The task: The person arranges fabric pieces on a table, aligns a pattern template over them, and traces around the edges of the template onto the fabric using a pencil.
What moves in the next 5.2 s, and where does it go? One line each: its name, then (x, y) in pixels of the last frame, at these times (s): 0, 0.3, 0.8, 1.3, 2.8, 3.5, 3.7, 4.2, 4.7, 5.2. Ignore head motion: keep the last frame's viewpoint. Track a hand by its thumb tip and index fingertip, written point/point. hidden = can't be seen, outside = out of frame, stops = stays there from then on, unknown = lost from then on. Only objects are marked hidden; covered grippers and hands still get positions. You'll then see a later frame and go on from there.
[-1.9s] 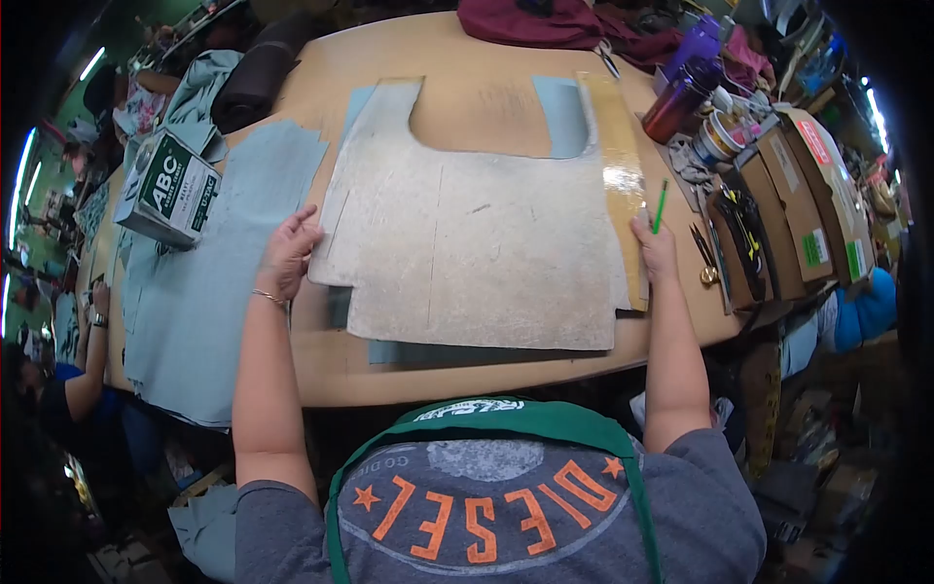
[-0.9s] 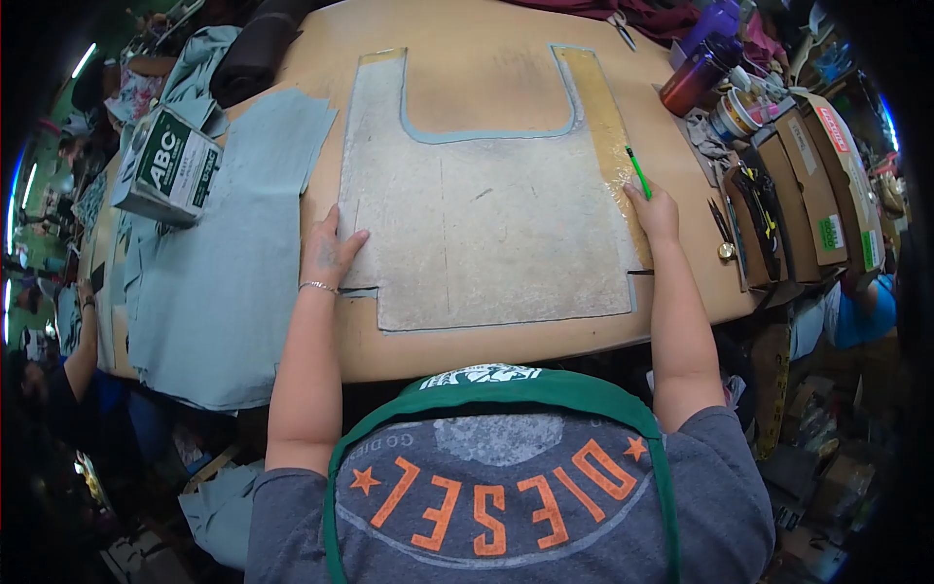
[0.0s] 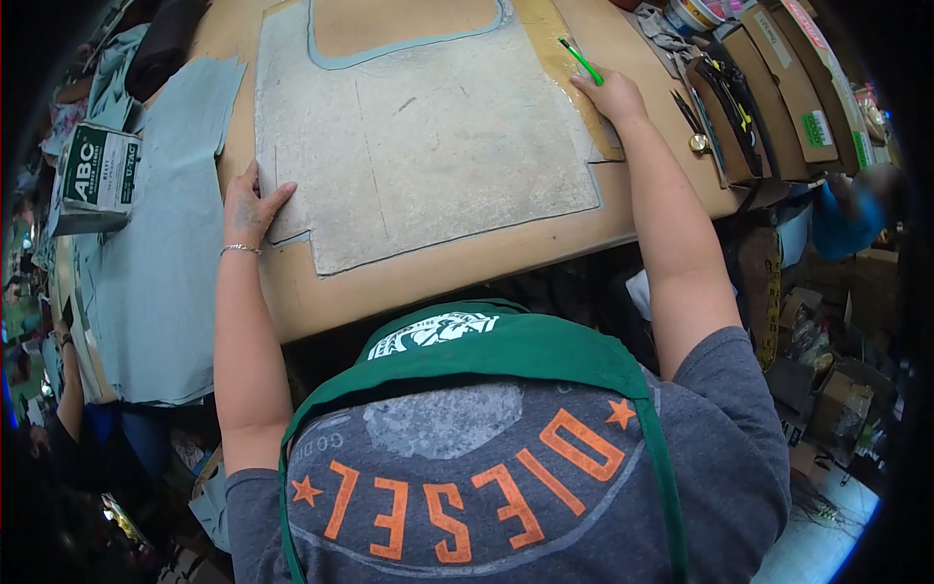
green pencil: (581, 61) (579, 61) (580, 65) (580, 66) (342, 209) (328, 238) (339, 285) (343, 227) (398, 275) (413, 265)
left hand: (295, 189)/(255, 161) (295, 191)/(255, 165) (296, 189)/(257, 165) (297, 189)/(252, 166) (303, 230)/(292, 150) (303, 229)/(293, 149) unknown
right hand: (570, 79)/(586, 69) (569, 76)/(586, 65) (571, 75)/(588, 62) (574, 72)/(593, 58) (308, 218)/(322, 225) (300, 236)/(310, 239) (308, 272)/(316, 277) (304, 231)/(321, 232) (353, 269)/(363, 272) (366, 269)/(379, 267)

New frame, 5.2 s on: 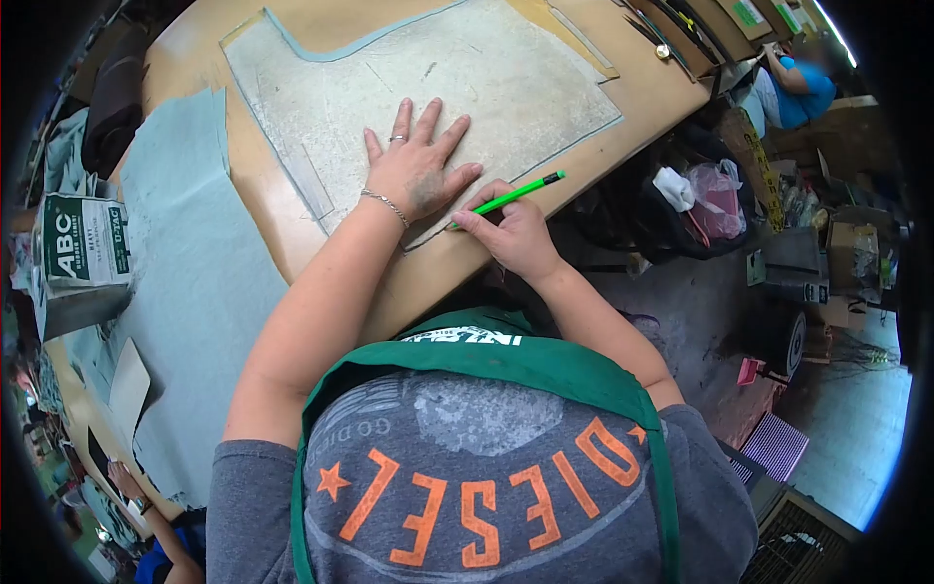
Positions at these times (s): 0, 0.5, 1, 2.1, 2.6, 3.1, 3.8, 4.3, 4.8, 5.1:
green pencil: (508, 199) (497, 192) (630, 100) (544, 154) (675, 82) (640, 78) (674, 123) (624, 83) (295, 151) (274, 191)
left hand: (477, 171)/(463, 118) (472, 170)/(462, 120) (478, 180)/(464, 124) (475, 176)/(462, 120) (481, 170)/(460, 122) (607, 113)/(587, 72) (607, 116)/(589, 74) (491, 117)/(480, 94) (428, 204)/(407, 176) (422, 182)/(379, 151)
right hand: (459, 220)/(471, 215) (451, 220)/(460, 214) (599, 115)/(604, 112) (505, 175)/(516, 176) (646, 76)/(648, 81) (615, 75)/(616, 77) (651, 124)/(654, 125) (605, 89)/(602, 98) (299, 190)/(308, 181) (286, 229)/(295, 214)

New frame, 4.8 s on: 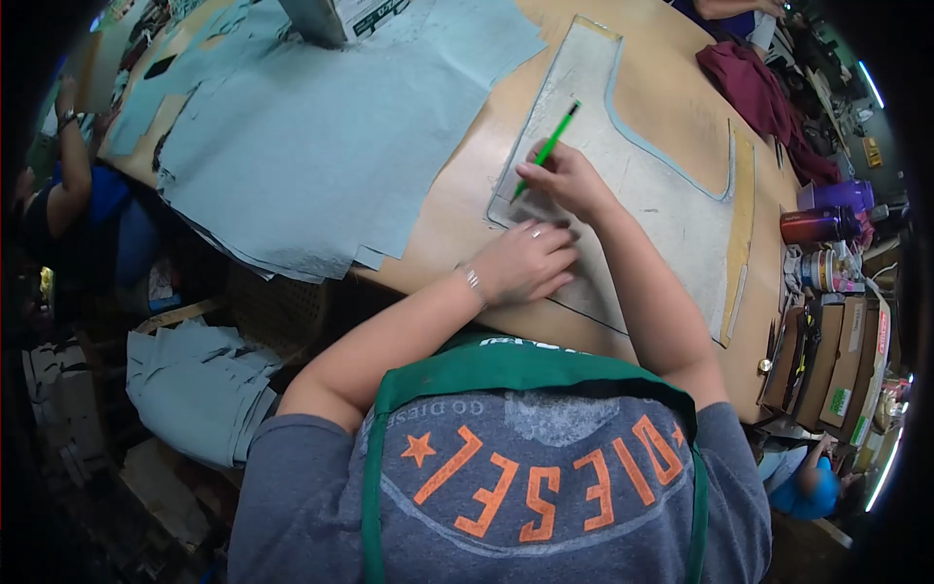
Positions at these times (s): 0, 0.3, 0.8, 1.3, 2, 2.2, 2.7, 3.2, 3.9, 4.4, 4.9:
green pencil: (547, 149) (506, 147) (516, 129) (509, 152) (569, 36) (585, 13) (518, 124) (511, 146) (583, 29) (644, 15) (655, 46)
U-shaped light blue fabric piece: (664, 162) (664, 162) (664, 162) (664, 162) (664, 162) (664, 162) (664, 162) (664, 162) (664, 162) (664, 162) (620, 156)
left hand: (565, 279)/(576, 250) (572, 262)/(575, 214) (581, 257)/(582, 208) (576, 260)/(577, 212) (581, 259)/(590, 209) (583, 262)/(591, 209) (576, 259)/(582, 210) (575, 253)/(576, 212) (581, 260)/(589, 209) (600, 95)/(599, 72) (573, 29)/(559, 21)
right hand: (519, 169)/(527, 171) (481, 173)/(495, 174) (493, 149)/(505, 151) (486, 182)/(497, 179) (550, 46)/(553, 51) (566, 18)/(568, 21) (496, 142)/(508, 144) (483, 172)/(497, 174) (562, 37)/(565, 40) (626, 2)/(625, 11) (646, 33)/(636, 42)

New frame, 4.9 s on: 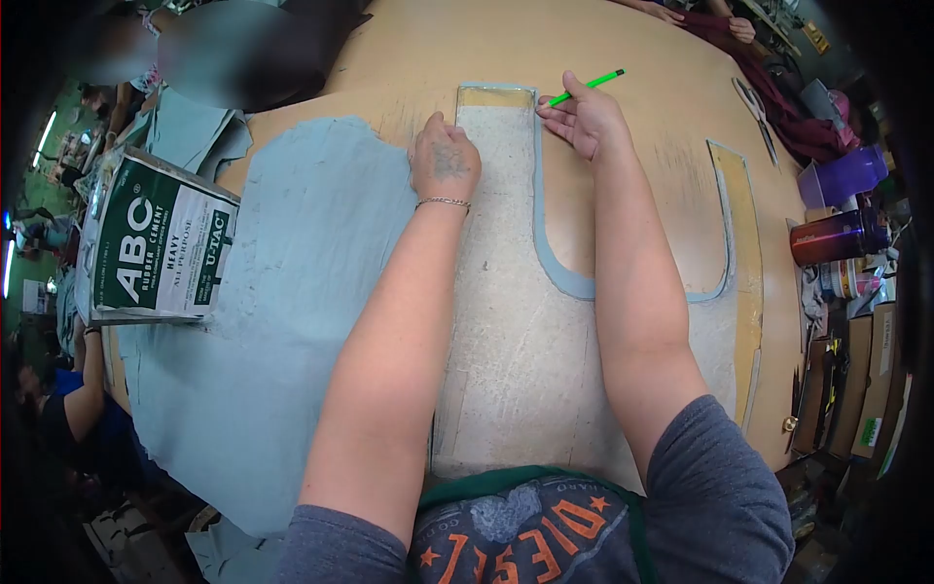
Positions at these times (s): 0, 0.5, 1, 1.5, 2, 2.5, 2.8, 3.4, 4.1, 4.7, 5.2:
green pencil: (584, 88) (585, 87) (589, 56) (473, 64) (471, 62) (470, 62) (472, 61) (475, 55) (504, 50) (498, 44) (588, 72)
left hand: (455, 128)/(434, 118) (460, 147)/(452, 122) (493, 151)/(454, 125) (493, 152)/(453, 126) (474, 142)/(433, 117) (435, 148)/(429, 130) (515, 155)/(489, 116) (517, 158)/(485, 118) (525, 164)/(502, 117) (514, 161)/(491, 127) (513, 178)/(489, 131)
right hand: (564, 74)/(555, 90) (565, 73)/(559, 82) (564, 66)/(561, 62) (482, 89)/(490, 80) (480, 83)/(484, 75) (477, 83)/(483, 76) (480, 84)/(486, 76) (484, 70)/(493, 70) (469, 59)/(477, 61) (473, 62)/(486, 60) (551, 73)/(558, 76)

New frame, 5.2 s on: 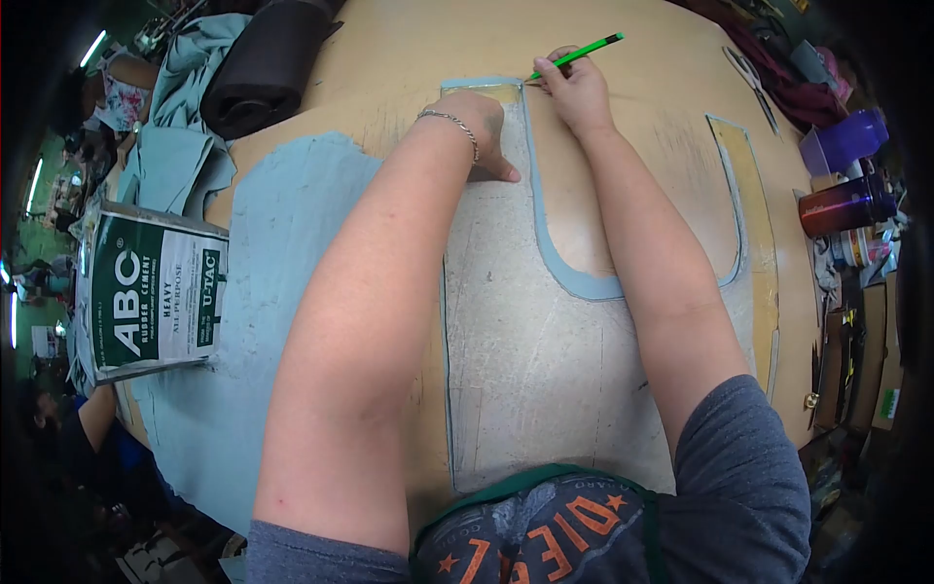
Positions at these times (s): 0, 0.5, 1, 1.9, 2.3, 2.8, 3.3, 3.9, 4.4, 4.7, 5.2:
green pencil: (575, 55) (555, 129) (603, 302) (753, 273) (577, 76) (555, 147) (727, 286) (744, 272) (791, 242) (775, 156) (748, 122)
U-shaped light blue fabric piece: (598, 288) (598, 288) (598, 288) (598, 288) (598, 288) (598, 288) (598, 288) (598, 288) (598, 288) (598, 288) (605, 265)
left hand: (508, 178)/(478, 130) (506, 185)/(481, 124) (508, 184)/(479, 134) (504, 183)/(482, 131) (505, 183)/(484, 140) (509, 188)/(482, 142) (506, 179)/(481, 135) (705, 384)/(715, 338) (702, 388)/(710, 335) (706, 389)/(709, 335) unknown
right hand: (536, 61)/(544, 64) (526, 130)/(536, 129) (563, 294)/(581, 294) (714, 267)/(716, 271) (542, 76)/(549, 80) (529, 148)/(541, 147) (684, 288)/(687, 290) (715, 280)/(716, 278) (779, 236)/(771, 238) (768, 176)/(762, 170) (751, 151)/(749, 146)

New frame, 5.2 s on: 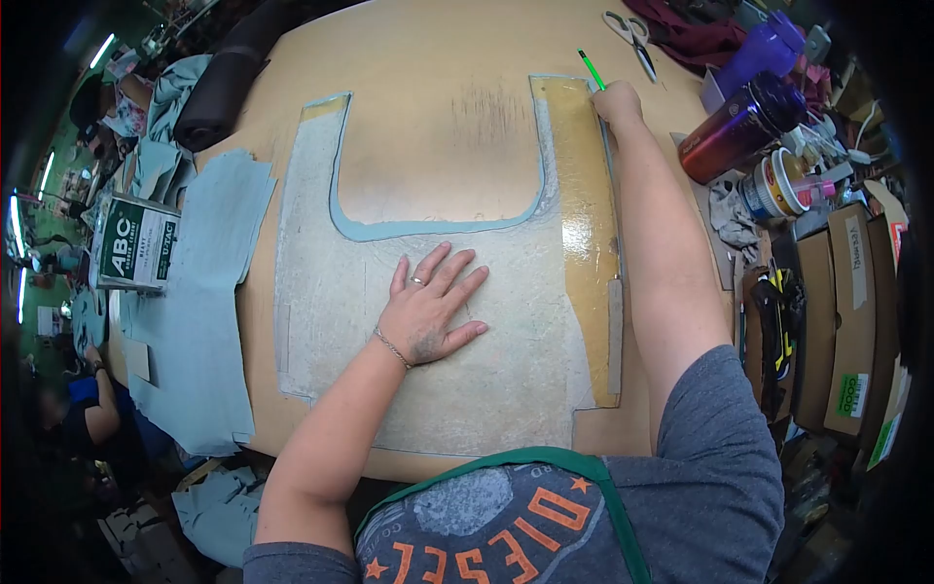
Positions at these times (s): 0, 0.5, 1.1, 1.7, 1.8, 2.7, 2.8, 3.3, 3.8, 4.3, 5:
green pencil: (593, 72) (596, 66) (596, 64) (584, 60) (585, 59) (539, 159) (515, 174) (448, 186) (559, 122) (536, 41) (429, 184)
right hand: (598, 99)/(604, 97) (592, 88)/(600, 92) (600, 88)/(606, 87) (593, 78)/(599, 82) (589, 79)/(597, 81) (510, 167)/(505, 179) (474, 191)/(476, 195) (421, 222)/(429, 220) (540, 157)/(543, 154) (525, 53)/(527, 53) (400, 219)/(409, 215)

